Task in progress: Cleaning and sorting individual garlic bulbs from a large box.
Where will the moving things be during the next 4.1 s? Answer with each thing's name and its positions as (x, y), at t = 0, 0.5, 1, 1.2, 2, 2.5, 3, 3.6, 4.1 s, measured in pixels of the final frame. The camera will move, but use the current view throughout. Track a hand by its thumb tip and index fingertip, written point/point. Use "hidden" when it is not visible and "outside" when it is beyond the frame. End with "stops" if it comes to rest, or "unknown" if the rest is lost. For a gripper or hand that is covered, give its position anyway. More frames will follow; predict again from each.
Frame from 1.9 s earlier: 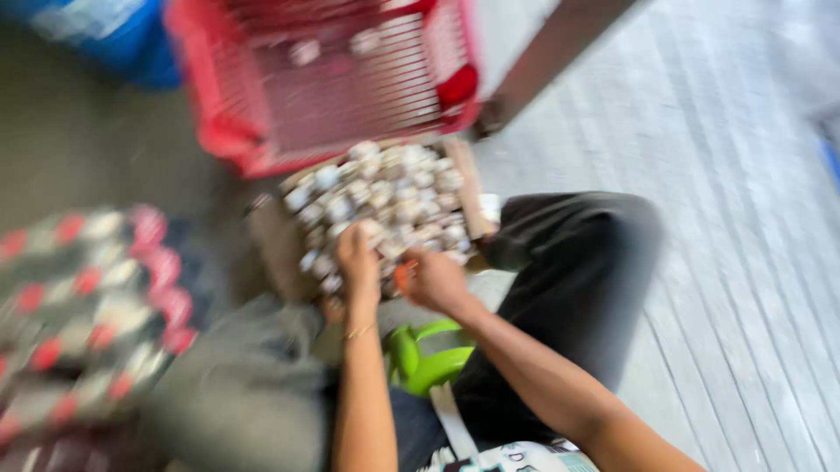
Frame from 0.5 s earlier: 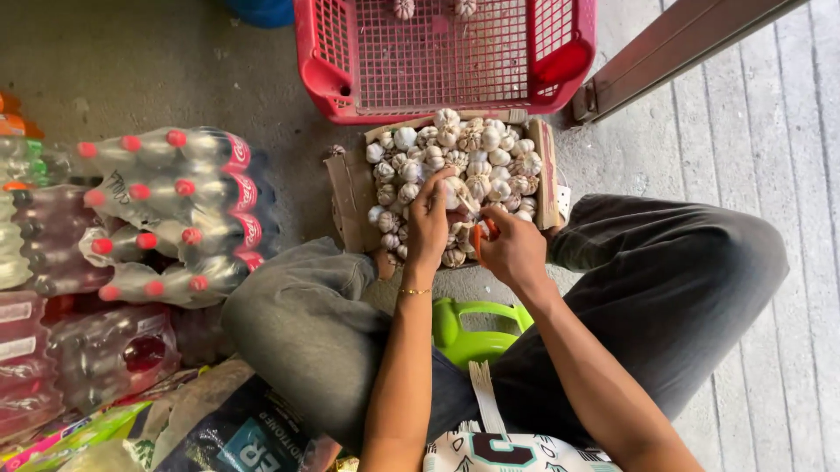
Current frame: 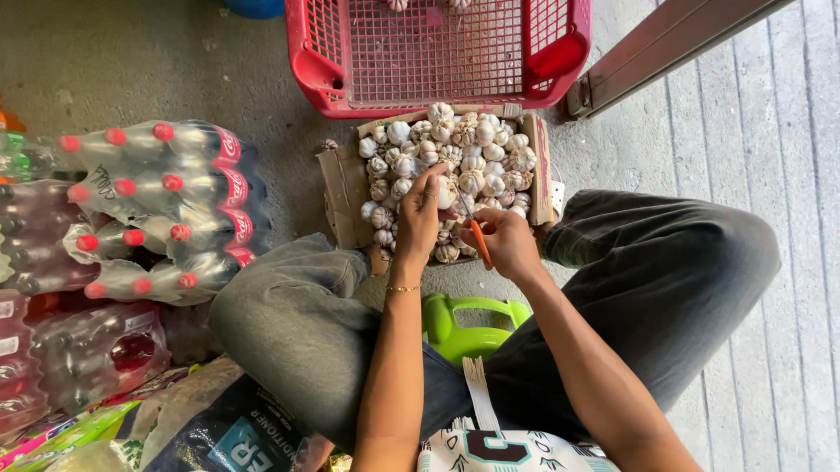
orange-handled scissors: (476, 236) (477, 226) (469, 231) (469, 232) (476, 228) (468, 232) (469, 228) (478, 223) (496, 205)
garlic bulb: (444, 191) (436, 190) (440, 196) (439, 197) (438, 199) (435, 194) (438, 194) (442, 194) (461, 202)
left hand: (433, 178)/(449, 166) (414, 176)/(438, 169) (438, 183)/(444, 179) (437, 183)/(444, 182) (425, 182)/(443, 180) (424, 183)/(437, 181) (423, 183)/(438, 182) (427, 181)/(444, 180) (460, 206)/(464, 190)
right hand: (461, 232)/(468, 229) (465, 227)/(480, 226) (460, 233)/(473, 213) (461, 233)/(470, 220) (465, 231)/(477, 221) (458, 238)/(470, 236) (456, 234)/(470, 217) (461, 224)/(476, 222) (474, 207)/(487, 187)

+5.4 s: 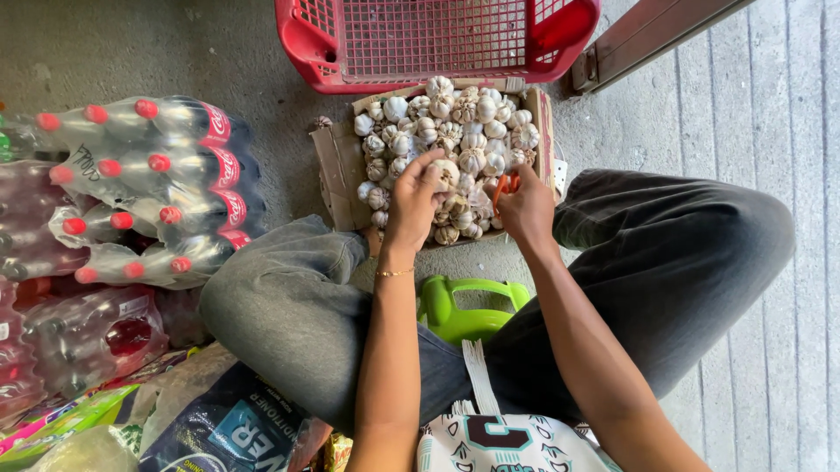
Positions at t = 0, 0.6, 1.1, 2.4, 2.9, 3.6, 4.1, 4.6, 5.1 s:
orange-handled scissors: (504, 185) (459, 206) (463, 205) (472, 202) (484, 204) (467, 212) (476, 204) (468, 206) (467, 207)
left hand: (441, 169)/(450, 157) (427, 166)/(427, 148) (433, 170)/(427, 146) (438, 169)/(435, 148) (431, 166)/(434, 152) (425, 168)/(436, 167) (428, 171)/(428, 157) (433, 171)/(432, 158) (434, 171)/(434, 159)
right hand: (488, 185)/(509, 176) (448, 215)/(462, 193) (452, 212)/(467, 192) (456, 208)/(473, 210) (462, 198)/(470, 216) (452, 213)/(469, 219) (459, 204)/(477, 216) (462, 212)/(471, 201) (457, 214)/(469, 210)

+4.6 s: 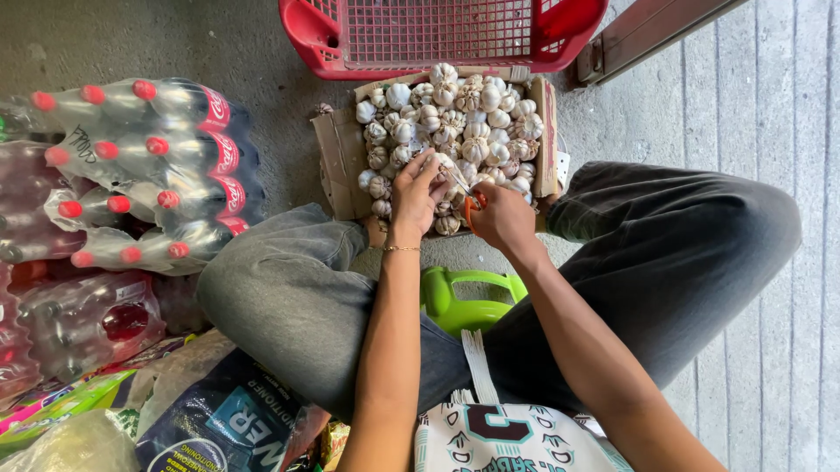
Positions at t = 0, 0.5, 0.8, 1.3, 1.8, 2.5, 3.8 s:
right hand: (464, 204)/(473, 193) (459, 206)/(471, 203) (458, 207)/(466, 211) (462, 204)/(471, 195) (463, 202)/(470, 203) (451, 210)/(469, 195) (455, 203)/(462, 210)

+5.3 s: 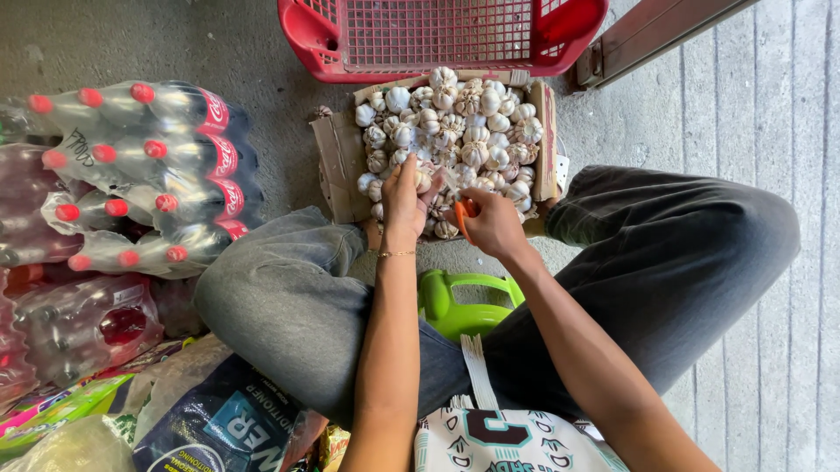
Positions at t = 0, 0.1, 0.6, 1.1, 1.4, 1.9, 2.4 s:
right hand: (446, 215)/(460, 205) (442, 219)/(455, 196) (442, 220)/(466, 221) (440, 225)/(453, 208) (445, 220)/(458, 211) stops

